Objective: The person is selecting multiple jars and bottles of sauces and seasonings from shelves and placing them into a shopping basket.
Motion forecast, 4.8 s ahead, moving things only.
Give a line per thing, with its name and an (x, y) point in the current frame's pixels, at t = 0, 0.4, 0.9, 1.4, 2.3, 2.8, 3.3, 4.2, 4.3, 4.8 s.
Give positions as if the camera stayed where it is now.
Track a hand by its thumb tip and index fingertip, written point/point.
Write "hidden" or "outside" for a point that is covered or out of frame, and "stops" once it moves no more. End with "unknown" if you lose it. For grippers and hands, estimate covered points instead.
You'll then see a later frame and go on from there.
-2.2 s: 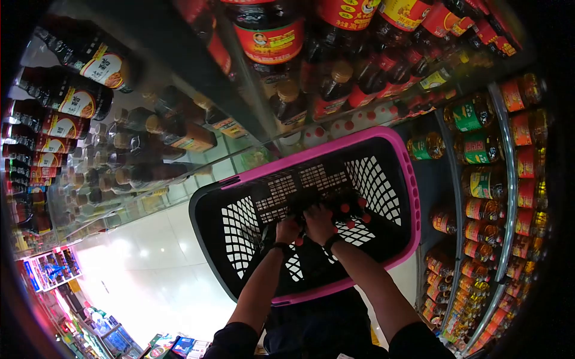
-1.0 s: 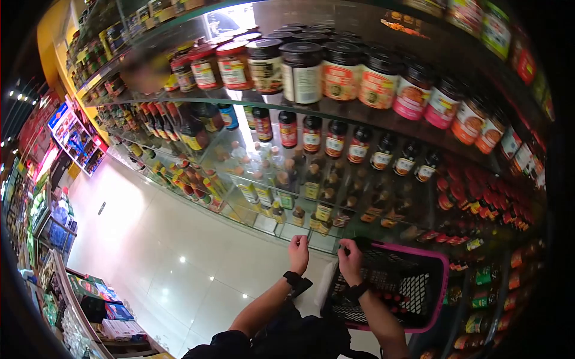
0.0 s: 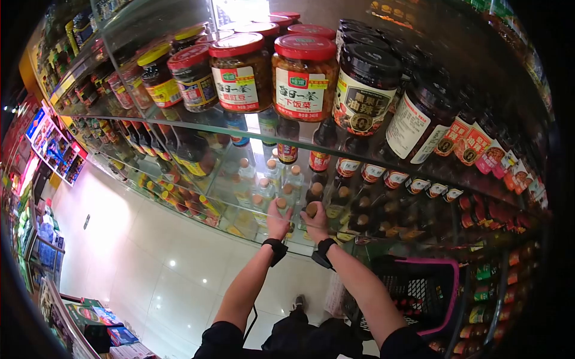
clear bottle with tan cap: (282, 212) (284, 215) (287, 236) (318, 260) (378, 280) (361, 287) (353, 291) (348, 292) (346, 292) hidden
dark bottle with green label: (310, 216) (308, 227) (315, 255) (352, 284) (399, 294) (381, 290) (370, 292) (365, 292) (365, 292) hidden
left hand: (290, 206)/(278, 196) (291, 204)/(282, 200) (296, 230)/(284, 226) (338, 253)/(327, 248) (410, 279)/(406, 273) (390, 282)/(391, 276) (379, 286)/(380, 281) (370, 287)/(373, 282) (368, 288)/(371, 282) (374, 285)/(373, 282)
right hand: (303, 211)/(312, 201) (305, 223)/(309, 215) (317, 254)/(323, 247) (370, 272)/(377, 266) (420, 286)/(423, 285) (397, 280)/(400, 282) (379, 284)/(382, 285) (374, 289)/(376, 287) (374, 287)/(377, 286) (379, 287)/(378, 288)

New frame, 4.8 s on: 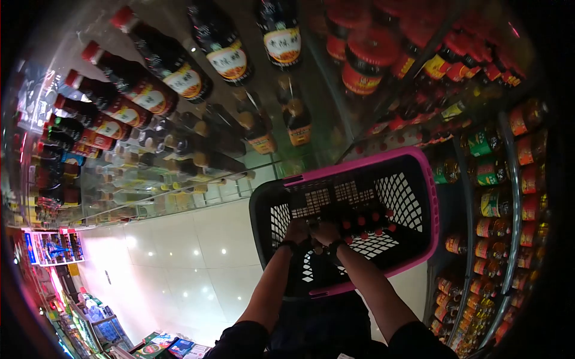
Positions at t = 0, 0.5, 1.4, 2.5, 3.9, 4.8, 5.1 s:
clear bottle with tan cap: (135, 199) (135, 199) (135, 199) (131, 199) (217, 251) (302, 210) (296, 206)
clear bottle with yellow label: (123, 190) (123, 190) (123, 190) (126, 196) (264, 288) (352, 212) (341, 203)
left hand: (306, 226)/(306, 221) (275, 234)/(278, 238) (120, 198)/(113, 198) (115, 195)/(112, 195) (192, 259)/(193, 254) (315, 203)/(313, 201) (309, 197)/(305, 195)
right hand: (312, 229)/(314, 228) (336, 231)/(335, 227) (187, 243)/(186, 233) (120, 192)/(122, 184) (267, 273)/(282, 266) (352, 201)/(361, 193) (338, 194)/(346, 191)

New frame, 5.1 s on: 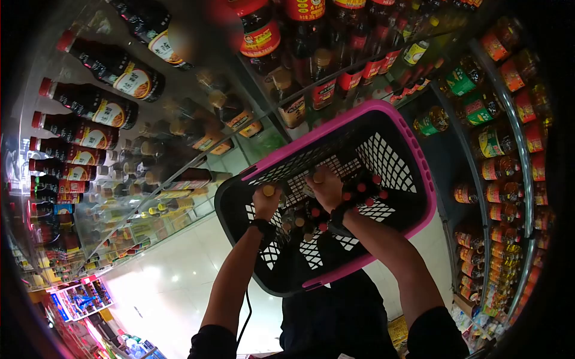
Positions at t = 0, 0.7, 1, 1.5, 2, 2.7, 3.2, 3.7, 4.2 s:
clear bottle with yellow label: (314, 184) (299, 185) (296, 186) (294, 190) (290, 195) (282, 199) hidden hidden hidden
left hand: (280, 186)/(276, 184) (283, 193)/(275, 186) (282, 199)/(278, 189) (277, 202)/(276, 192) (277, 203)/(277, 199) (277, 203)/(264, 191) (276, 208)/(265, 201) (266, 226)/(271, 224) (227, 270)/(232, 266)
right hand: (308, 176)/(317, 169) (292, 175)/(299, 173) (289, 177)/(295, 175) (286, 181)/(294, 178) (286, 186)/(289, 188) (275, 200)/(280, 199) (284, 204)/(285, 201) (339, 213)/(334, 209) (285, 278)/(293, 253)

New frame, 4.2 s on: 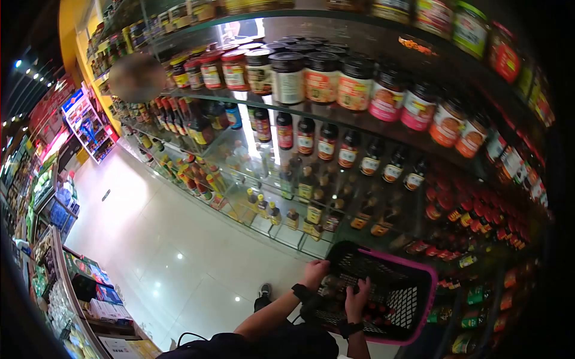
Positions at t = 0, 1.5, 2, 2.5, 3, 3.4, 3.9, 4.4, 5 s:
clear bottle with tan cap: hidden (232, 166) (232, 166) (232, 166) (231, 168) (233, 169) (231, 171) (222, 188) (231, 212)
clear bottle with yellow label: hidden (246, 166) (246, 166) (246, 166) (245, 166) (246, 167) (245, 172) (239, 199) (249, 234)
left hand: (327, 260)/(328, 261) (240, 213)/(243, 213) (213, 170)/(217, 170) (216, 152)/(213, 147) (224, 145)/(221, 141) (227, 145)/(223, 145) (225, 148)/(222, 149) (214, 164)/(213, 164) (221, 192)/(220, 192)
right hand: (349, 286)/(366, 275) (312, 271)/(326, 263) (243, 206)/(251, 197) (234, 161)/(245, 154) (233, 151)/(240, 148) (235, 149)/(242, 148) (235, 154)/(241, 156) (239, 180)/(242, 183) (254, 214)/(256, 216)

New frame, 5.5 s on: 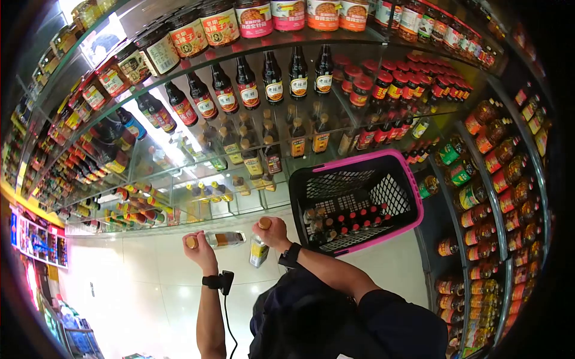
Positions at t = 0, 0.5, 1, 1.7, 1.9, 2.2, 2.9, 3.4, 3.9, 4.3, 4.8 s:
clear bottle with tan cap: (220, 239) (275, 246) (332, 205) (334, 192) (331, 193) (327, 198) (324, 203) (321, 205) (319, 209) (318, 210) hidden
clear bottle with yellow label: (259, 247) (323, 248) (375, 210) (375, 179) (364, 183) (350, 189) (342, 195) (335, 199) (336, 202) (333, 203) hidden
left hand: (200, 231)/(197, 232) (272, 246)/(269, 251) (355, 187)/(348, 191) (352, 170)/(350, 169) (349, 174)/(348, 172) (344, 181)/(342, 178) (340, 189)/(340, 187) (335, 188)/(337, 185) (331, 194)/(333, 190) (331, 194)/(332, 188) (338, 191)/(331, 187)
right hand: (254, 224)/(258, 224) (334, 231)/(334, 232) (393, 192)/(393, 193) (382, 166)/(384, 163) (370, 172)/(371, 168) (357, 183)/(355, 179) (346, 189)/(343, 181) (339, 195)/(337, 187) (340, 193)/(337, 187) (338, 196)/(332, 188) (345, 197)/(341, 185)

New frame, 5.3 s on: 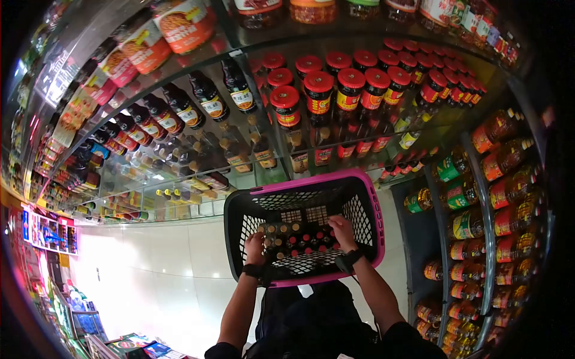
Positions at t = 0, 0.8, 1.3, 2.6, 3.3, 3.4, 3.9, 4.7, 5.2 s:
dark bottle with green label: hidden (170, 166) (170, 166) (170, 166) (170, 166) (170, 166) (163, 167) (161, 179) (159, 185)
dark bottle with yellow label: hidden (195, 176) (195, 176) (195, 176) (195, 176) (195, 176) (193, 173) (189, 180) (194, 194)
left hand: (259, 231)/(261, 231) (183, 281)/(186, 277) (156, 300)/(158, 297) (117, 215)/(119, 213) (133, 183)/(136, 179) (138, 176)/(140, 171) (142, 156)/(140, 152) (145, 158)/(142, 159) (136, 177)/(135, 174)
right hand: (329, 221)/(329, 217) (259, 273)/(263, 271) (232, 266)/(235, 264) (193, 237)/(201, 233) (161, 199)/(166, 191) (160, 189)/(165, 180) (158, 164)/(166, 159) (162, 170)/(166, 165) (167, 188)/(172, 184)

